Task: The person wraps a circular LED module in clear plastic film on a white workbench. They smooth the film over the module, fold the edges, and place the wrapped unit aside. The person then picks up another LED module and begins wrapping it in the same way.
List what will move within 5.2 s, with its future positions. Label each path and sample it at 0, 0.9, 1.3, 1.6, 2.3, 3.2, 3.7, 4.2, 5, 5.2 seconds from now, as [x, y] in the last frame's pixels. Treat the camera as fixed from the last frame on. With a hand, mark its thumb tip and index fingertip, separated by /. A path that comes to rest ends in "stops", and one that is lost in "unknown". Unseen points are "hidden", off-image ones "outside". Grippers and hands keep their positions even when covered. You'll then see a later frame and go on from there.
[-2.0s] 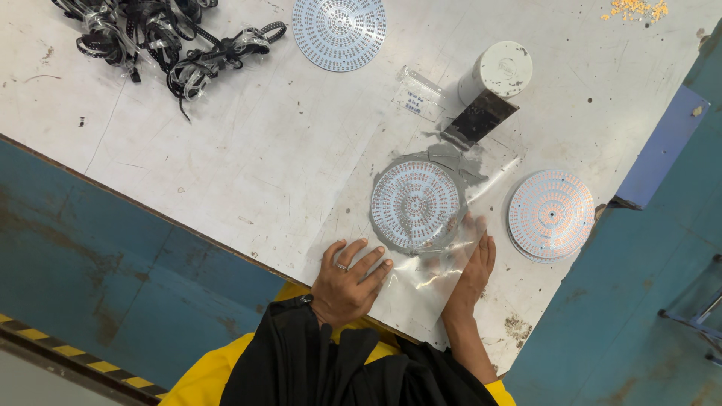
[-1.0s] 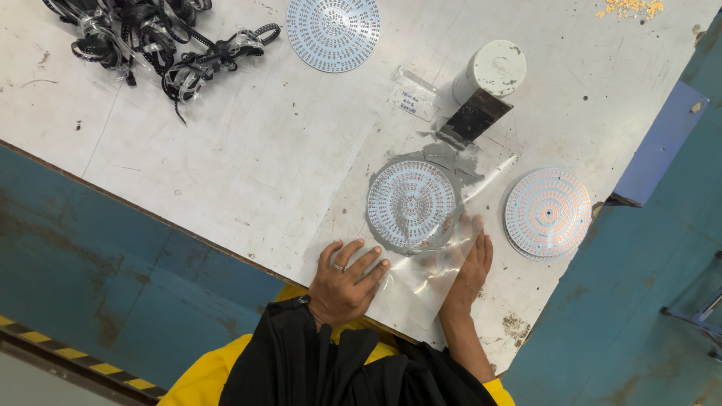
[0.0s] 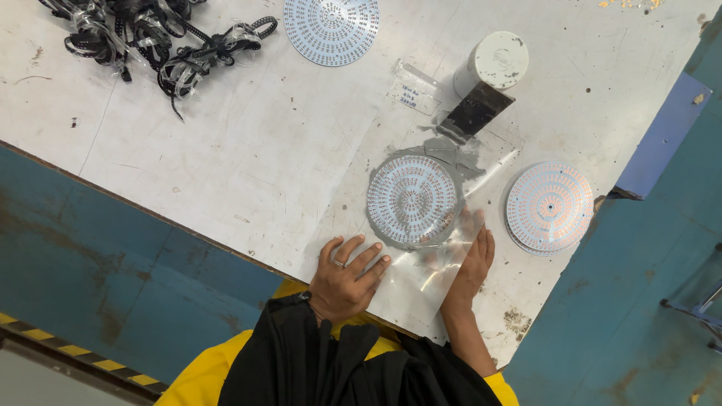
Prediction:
clear plastic stencil film: [413, 204] [413, 201] [414, 201] [416, 193] [445, 130] [432, 139] [426, 183] [423, 207] stops
right hand: [440, 240]/[465, 213] [438, 239]/[461, 213] [455, 236]/[469, 210] [435, 234]/[451, 212] [441, 194]/[451, 160] [400, 181]/[447, 147] [425, 215]/[457, 186] [425, 253]/[463, 225] [427, 243]/[466, 217] [433, 250]/[467, 218]

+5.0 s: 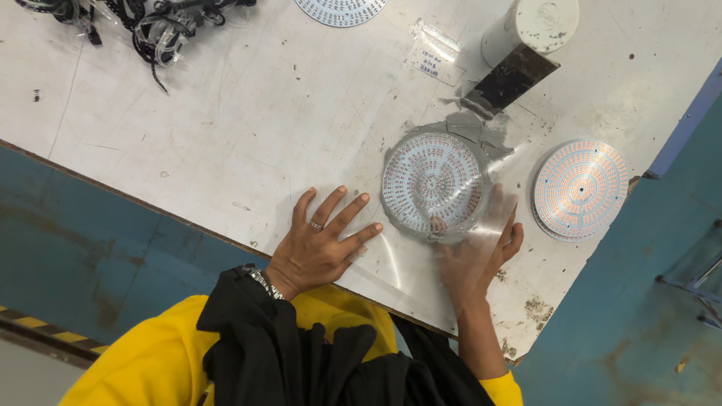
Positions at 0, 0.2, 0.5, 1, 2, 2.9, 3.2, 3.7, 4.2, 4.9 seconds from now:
clear plastic stencil film: [434, 186] [435, 186] [434, 186] [431, 188] [427, 188] [425, 187] [425, 188] [424, 188] [421, 189] [416, 190]
left hand: [365, 250]/[378, 229] [364, 250]/[378, 228] [364, 250]/[377, 228] [362, 250]/[376, 228] [360, 251]/[374, 229] [358, 250]/[371, 229] [358, 250]/[372, 228] [357, 251]/[371, 228] [355, 251]/[370, 229] [346, 256]/[367, 231]
right hand: [437, 226]/[479, 198] [443, 233]/[479, 200] [445, 228]/[474, 199] [441, 227]/[480, 199] [442, 236]/[475, 202] [434, 229]/[483, 197] [435, 229]/[481, 200] [433, 230]/[481, 199] [440, 239]/[473, 208] [455, 243]/[483, 225]

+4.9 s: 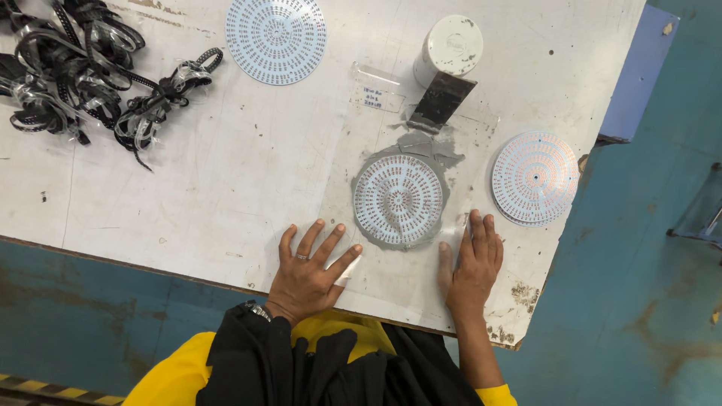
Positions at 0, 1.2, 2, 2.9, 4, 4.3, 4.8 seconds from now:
left hand: [344, 276]/[359, 249] [348, 277]/[359, 249] [348, 276]/[358, 248] [348, 276]/[359, 247] [354, 251]/[368, 227] [357, 250]/[375, 234] [378, 248]/[386, 233]
right hand: [444, 243]/[467, 221] [452, 229]/[446, 212] [448, 228]/[445, 212] [448, 222]/[453, 207] [468, 251]/[468, 231] [483, 237]/[480, 216] [487, 203]/[489, 170]

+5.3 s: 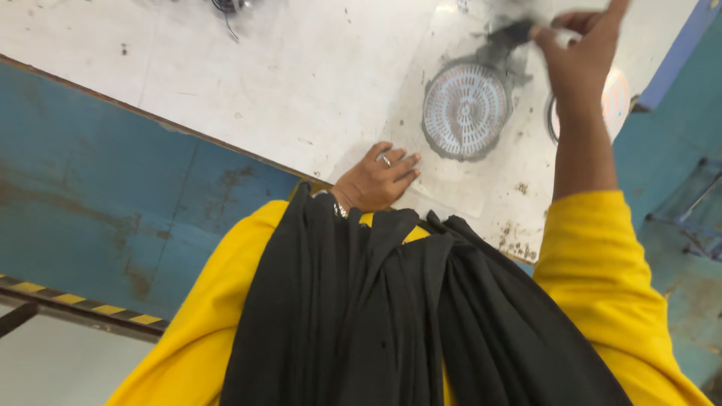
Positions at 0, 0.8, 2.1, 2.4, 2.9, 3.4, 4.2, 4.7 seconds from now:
dark metal scraper: [513, 34] hidden [447, 102] [453, 138] [506, 99] [477, 146] [520, 115] [491, 106]
left hand: [403, 188]/[414, 169] [412, 182]/[422, 167] [416, 182]/[428, 164] [416, 180]/[429, 164] [411, 182]/[425, 165] [406, 184]/[419, 168] stops

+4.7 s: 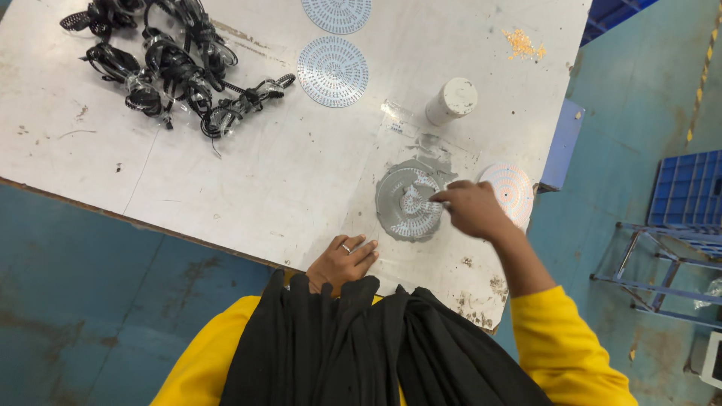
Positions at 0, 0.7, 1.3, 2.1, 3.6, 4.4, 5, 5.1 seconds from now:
dark metal scraper: [432, 194] [458, 179] [447, 163] [434, 166] [448, 168] [410, 147] [439, 172] [441, 179]
left hand: [369, 265]/[378, 251] [369, 265]/[378, 250] [368, 260]/[379, 249] [369, 258]/[378, 250] [364, 266]/[374, 255] [362, 262]/[370, 252] [353, 266]/[364, 254] [353, 266]/[364, 253]
right hand: [446, 204]/[430, 195] [459, 184]/[452, 175] [454, 159]/[433, 163] [452, 177]/[439, 167] [477, 167]/[442, 164] [426, 141]/[393, 148] [449, 170]/[423, 174] [457, 177]/[429, 179]

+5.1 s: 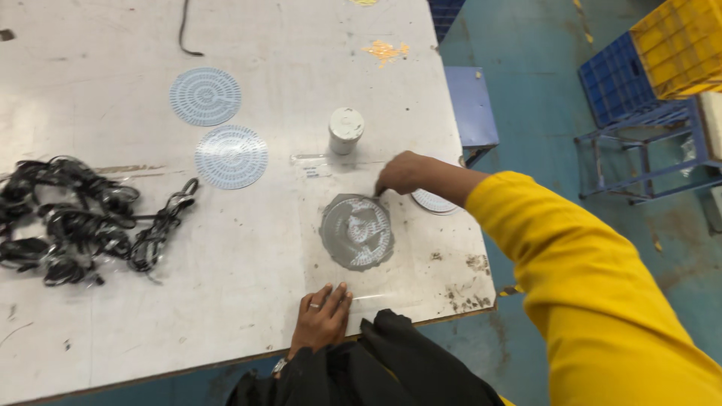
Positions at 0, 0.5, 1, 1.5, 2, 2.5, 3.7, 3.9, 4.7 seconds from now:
dark metal scraper: [378, 194] [392, 195] [394, 235] [397, 225] [351, 204] [368, 250] [378, 214] [387, 234] [372, 203]
left hand: [345, 310]/[348, 293] [346, 301]/[349, 284] [346, 298]/[348, 284] [352, 295]/[355, 280] [355, 295]/[358, 282] [354, 297]/[358, 284] [351, 303]/[355, 288] [351, 303]/[354, 288] [350, 294]/[351, 281]
right hand: [390, 186]/[369, 199] [408, 196]/[387, 195] [410, 234]/[382, 226] [405, 221]/[394, 224] [356, 202]/[346, 201] [376, 251]/[366, 254] [395, 215]/[378, 220] [406, 235]/[385, 235] [377, 199]/[363, 206]

